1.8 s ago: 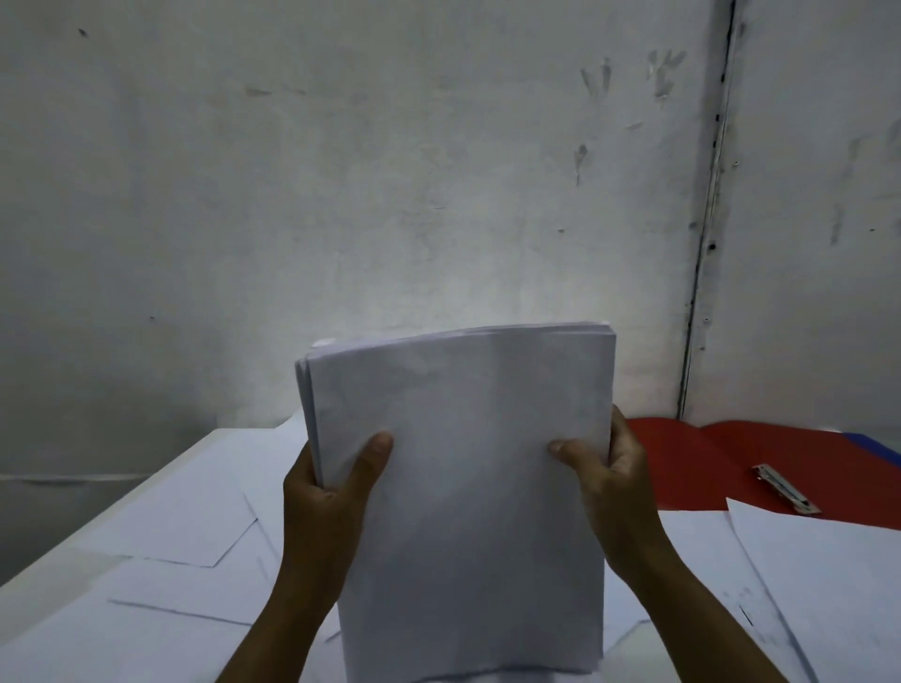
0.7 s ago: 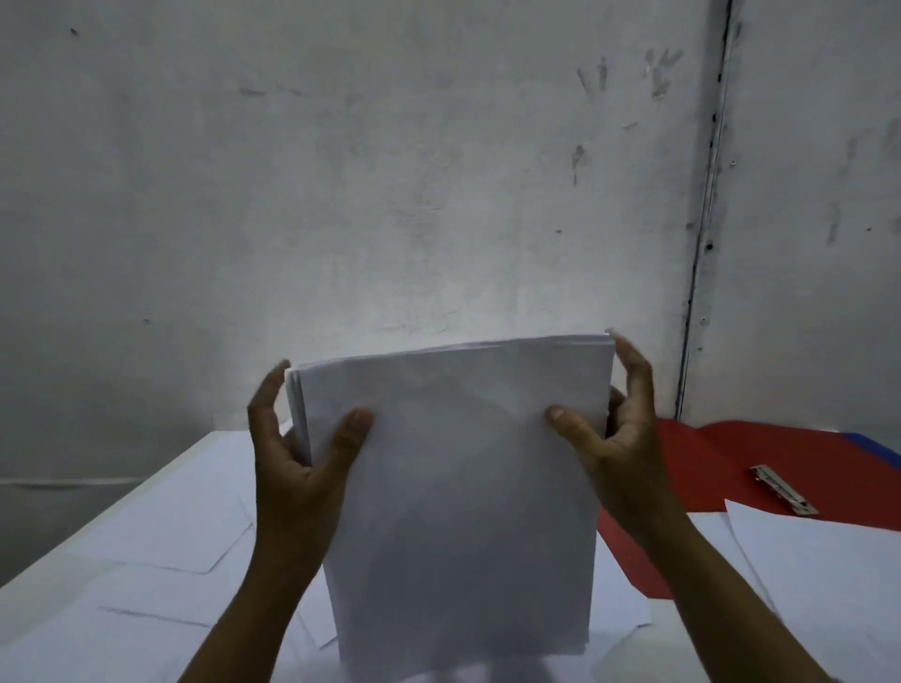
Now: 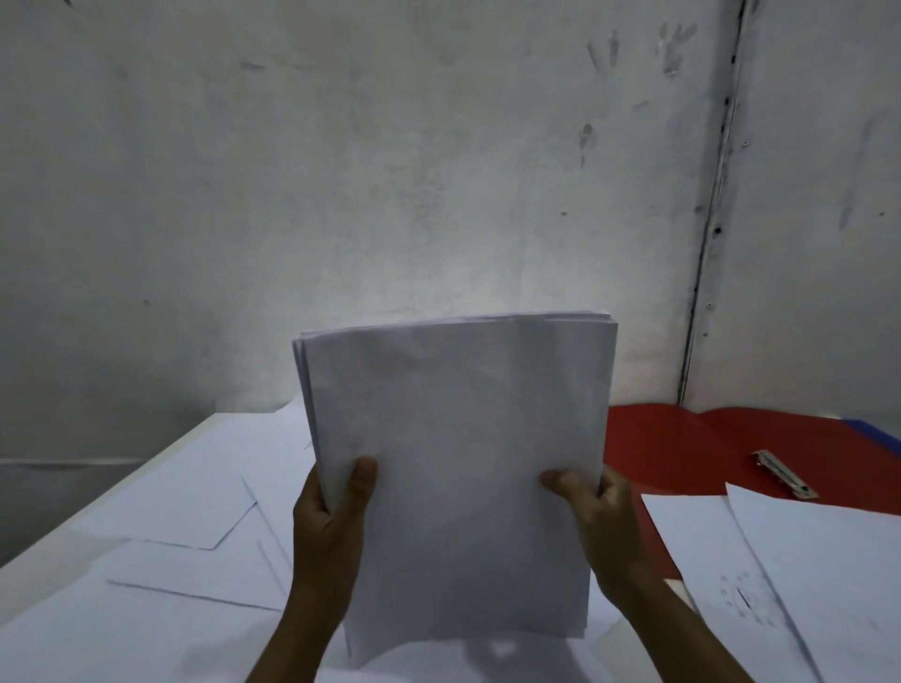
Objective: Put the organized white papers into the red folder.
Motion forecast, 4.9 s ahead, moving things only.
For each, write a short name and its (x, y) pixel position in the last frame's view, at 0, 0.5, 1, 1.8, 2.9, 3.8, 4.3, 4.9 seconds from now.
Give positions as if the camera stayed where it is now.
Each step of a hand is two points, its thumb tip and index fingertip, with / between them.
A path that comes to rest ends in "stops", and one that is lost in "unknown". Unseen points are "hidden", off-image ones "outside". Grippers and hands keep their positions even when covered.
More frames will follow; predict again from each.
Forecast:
thick stack of white papers: (462, 482) (465, 482) (484, 500) (521, 635) (462, 640) (510, 637) (517, 520) (534, 517)
white sheet labeled Dokumen: (833, 580) (833, 580) (833, 580) (833, 580) outside (516, 647) (530, 539) (547, 528)
left hand: (377, 435)/(360, 444) (380, 483)/(370, 473) (411, 501)/(394, 490) (447, 587)/(438, 593) (429, 572)/(427, 561) (444, 587)/(434, 570) (426, 507)/(425, 484) (405, 499)/(429, 486)
right hand: (538, 470)/(545, 452) (545, 492)/(549, 480) (567, 498)/(569, 481) (648, 593)/(654, 559) (518, 592)/(536, 619) (543, 579)/(557, 555) (619, 504)/(622, 492) (648, 507)/(646, 481)

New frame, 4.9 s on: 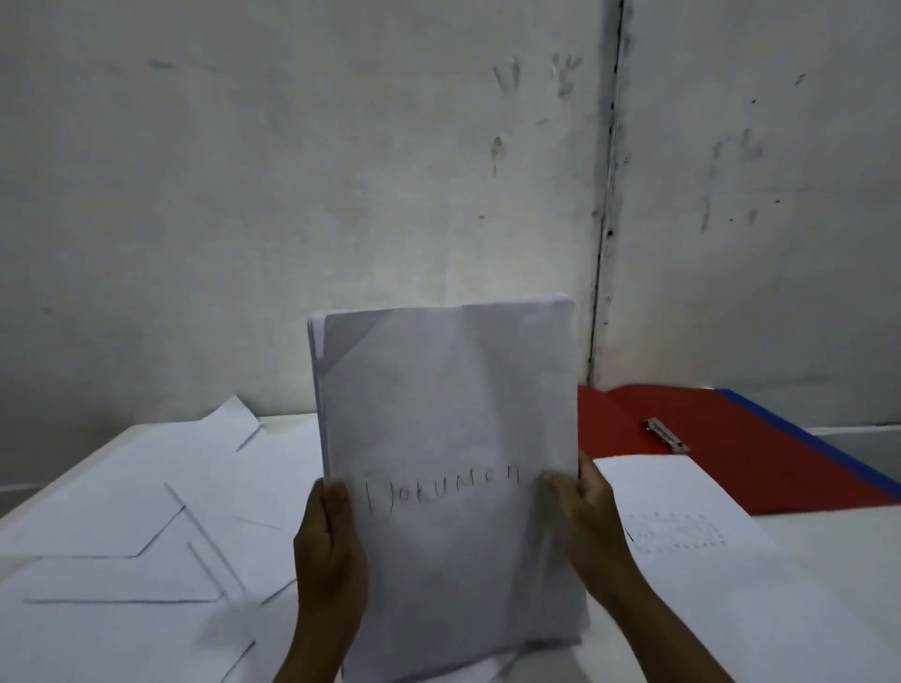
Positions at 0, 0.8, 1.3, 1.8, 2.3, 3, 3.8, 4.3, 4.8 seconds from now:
thick stack of white papers: (453, 486) (744, 552) (765, 572) (779, 572) (684, 532) stops
white sheet labeled Dokumen: (453, 483) (746, 544) (769, 564) (778, 564) (685, 529) stops
loose bunch of blank white papers: (326, 472) (326, 472) (326, 472) (326, 472) (326, 472) (326, 472) (429, 519) (417, 514) (430, 501)
blank white sheet: (263, 536) (263, 536) (263, 536) (263, 536) (263, 536) (263, 536) (263, 536) (270, 501) (244, 496)
left hand: (332, 475)/(356, 465) (642, 503)/(643, 508) (680, 527)/(657, 534) (669, 530)/(633, 525) (512, 516)/(510, 498) (357, 566)/(361, 566) (336, 530)/(324, 510) (292, 558)/(220, 548) (188, 544)/(207, 560)
right hand: (543, 465)/(541, 443) (790, 497)/(795, 498) (816, 532)/(836, 520) (739, 518)/(743, 493) (560, 517)/(566, 493) (417, 540)/(418, 523) (478, 512)/(477, 492) (479, 519)/(482, 490) (494, 494)/(487, 492)

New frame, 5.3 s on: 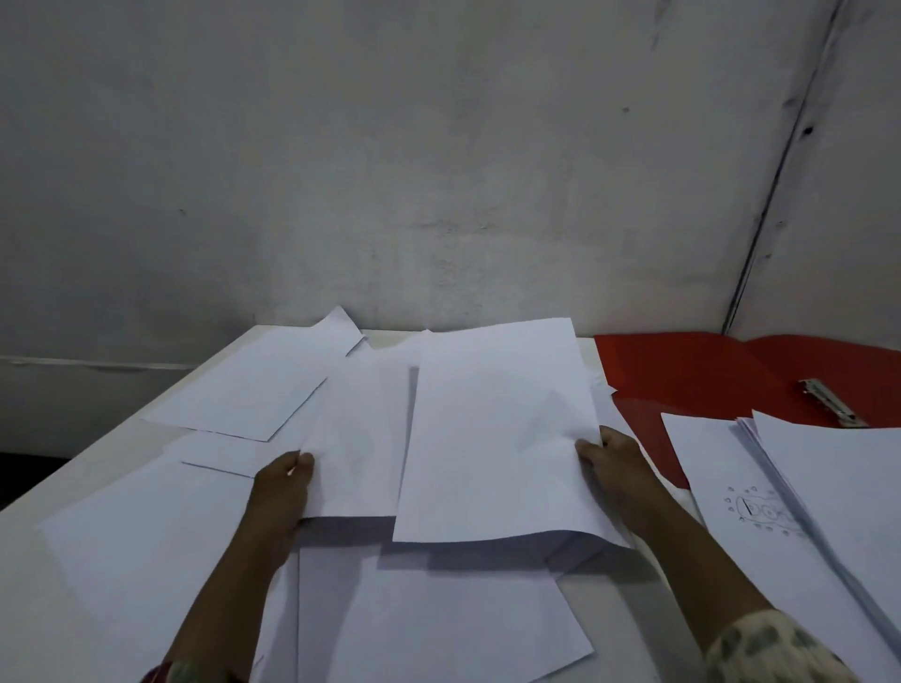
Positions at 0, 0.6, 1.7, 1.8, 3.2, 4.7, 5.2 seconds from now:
loose bunch of blank white papers: (500, 434) (464, 497) (452, 532) (448, 531) (448, 535) (474, 516) (515, 529)
blank white sheet: (429, 613) (429, 613) outside outside hidden hidden hidden
blank white sheet: (588, 439) (588, 439) (588, 439) (588, 439) (572, 445) (481, 476) (518, 518)
left hand: (308, 449)/(320, 452) (404, 492)/(392, 503) (331, 507)/(323, 499) (325, 496)/(320, 485) (376, 501)/(368, 481) (398, 440)/(399, 437) (418, 462)/(417, 458)
right hand: (581, 435)/(577, 432) (533, 490)/(544, 466) (529, 501)/(539, 481) (524, 497)/(534, 492) (608, 458)/(641, 430) (544, 441)/(540, 452) (577, 470)/(582, 447)

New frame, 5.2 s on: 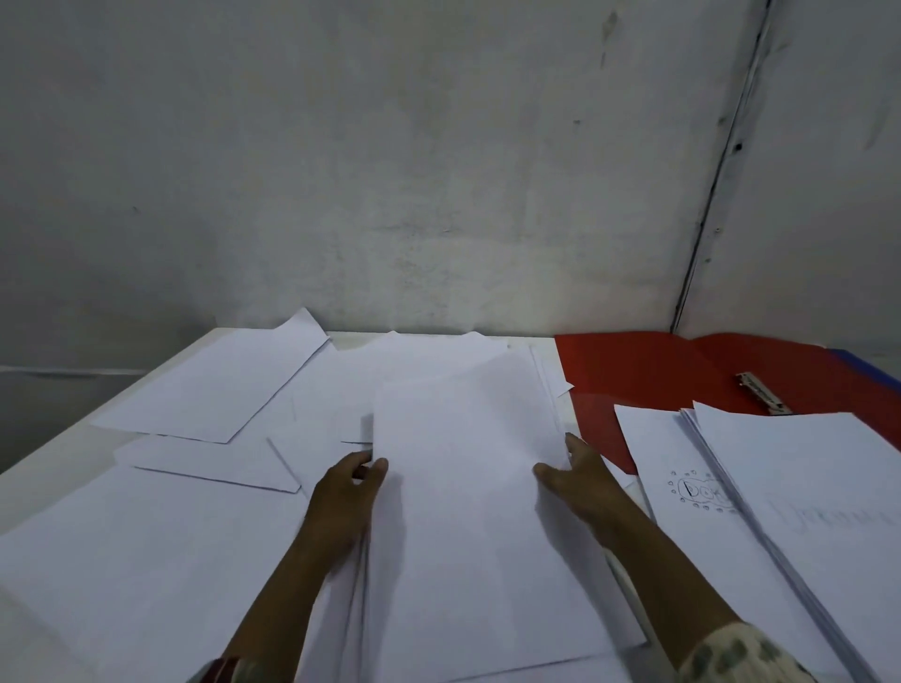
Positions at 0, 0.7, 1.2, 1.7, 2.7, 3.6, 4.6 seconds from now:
loose bunch of blank white papers: (479, 521) (516, 521) (522, 512) (543, 493) (499, 525) (525, 494) (522, 501)
blank white sheet: (414, 366) (414, 366) (414, 366) (372, 384) (486, 492) (522, 481) (518, 486)
blank white sheet: hidden hidden hidden (346, 475) (346, 475) (346, 475) (327, 476)
left hand: (381, 456)/(381, 453) (347, 487)/(305, 457) (379, 450)/(385, 429) (314, 431)/(308, 400) (431, 564)/(428, 558) (326, 465)/(306, 437) (264, 443)/(261, 439)
right hand: (534, 459)/(539, 437) (580, 477)/(581, 453) (587, 475)/(594, 444) (621, 469)/(626, 457) (543, 464)/(544, 457) (596, 475)/(604, 453) (580, 474)/(581, 461)

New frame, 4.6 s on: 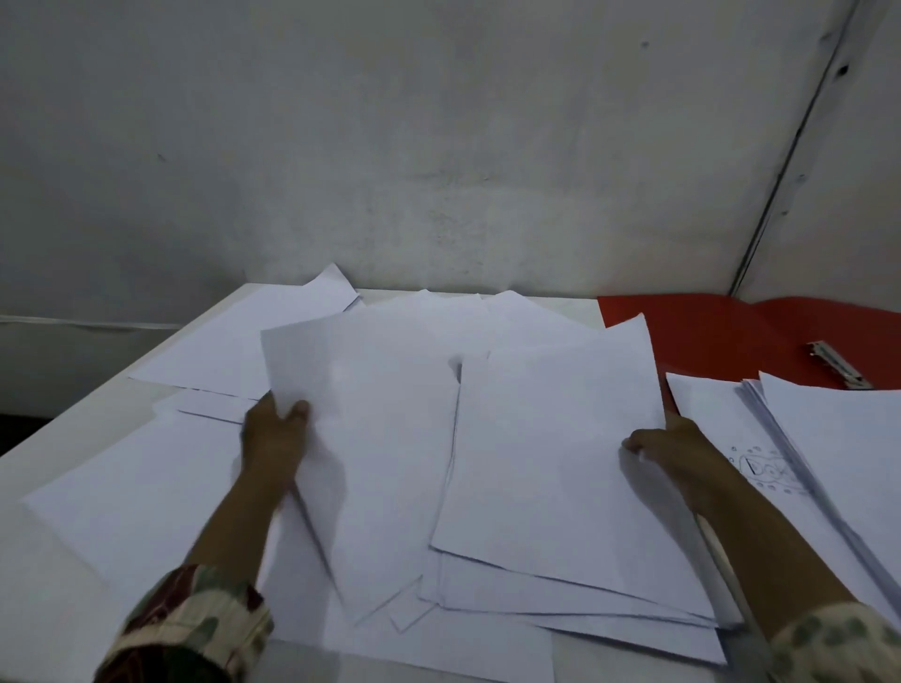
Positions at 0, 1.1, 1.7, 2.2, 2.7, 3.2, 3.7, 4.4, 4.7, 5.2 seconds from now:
loose bunch of blank white papers: (563, 472) (521, 513) (581, 482) (582, 463) (544, 477) (517, 467) (531, 468) (554, 446) (555, 433) (544, 442)
blank white sheet: (366, 444) (519, 502) (585, 472) (591, 452) hidden hidden hidden hidden hidden hidden
blank white sheet: hidden (403, 364) (403, 364) (415, 349) (462, 383) (526, 446) (543, 468) (554, 426) (555, 415) hidden
blank white sheet: hidden hidden hidden hidden hidden (406, 345) (406, 345) (406, 345) (415, 323) (463, 373)
left hand: (297, 402)/(293, 398) (428, 405)/(405, 393) (393, 476)/(399, 485) (348, 416)/(376, 412) (467, 411)/(491, 388) (603, 488)/(601, 453) (371, 478)/(365, 472) (379, 389)/(381, 372) (371, 373)/(379, 375) (503, 391)/(522, 375)
right hand: (630, 447)/(630, 432) (549, 424)/(561, 416) (653, 445)/(658, 413) (674, 447)/(684, 423) (602, 438)/(596, 414) (584, 424)/(592, 428) (619, 451)/(622, 424) (633, 436)/(652, 396) (629, 425)/(642, 401) (591, 403)/(587, 390)

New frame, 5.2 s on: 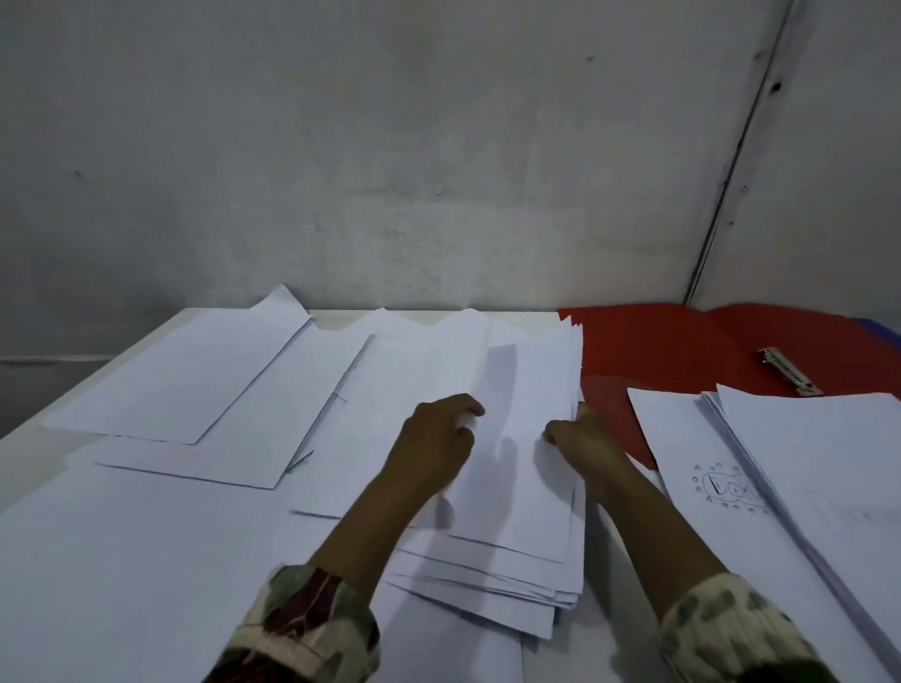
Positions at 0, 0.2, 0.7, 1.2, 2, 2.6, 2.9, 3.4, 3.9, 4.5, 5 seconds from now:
loose bunch of blank white papers: (507, 472) (473, 469) (467, 457) (444, 453) (466, 459) (475, 470) (471, 463) (471, 463) (515, 499) (523, 477) (559, 490)
blank white sheet: (408, 415) (433, 433) (465, 443) (433, 436) (462, 451) hidden hidden hidden hidden hidden hidden
blank white sheet: (183, 373) (183, 373) (183, 373) (183, 373) (311, 390) (462, 439) (472, 434) (474, 438) hidden hidden hidden
blank white sheet: (260, 430) (260, 430) (260, 430) (260, 430) (260, 430) (260, 430) (260, 430) (262, 401) (452, 444) (521, 451) (562, 470)
left hand: (460, 422)/(480, 403) (500, 437)/(496, 388) (398, 426)/(403, 415) (239, 422)/(237, 410) (358, 450)/(382, 395) (534, 510)/(513, 471) (370, 461)/(347, 438) (309, 470)/(325, 428) (493, 564)/(514, 519) (398, 430)/(394, 421) (389, 447)/(390, 447)
right hand: (552, 429)/(549, 413) (549, 404)/(540, 414) (531, 429)/(526, 412) (514, 421)/(513, 403) (527, 430)/(524, 412) (539, 435)/(544, 422) (545, 437)/(543, 421) (547, 441)/(541, 426) (577, 407)/(567, 411) (604, 439)/(600, 409) (642, 452)/(637, 429)

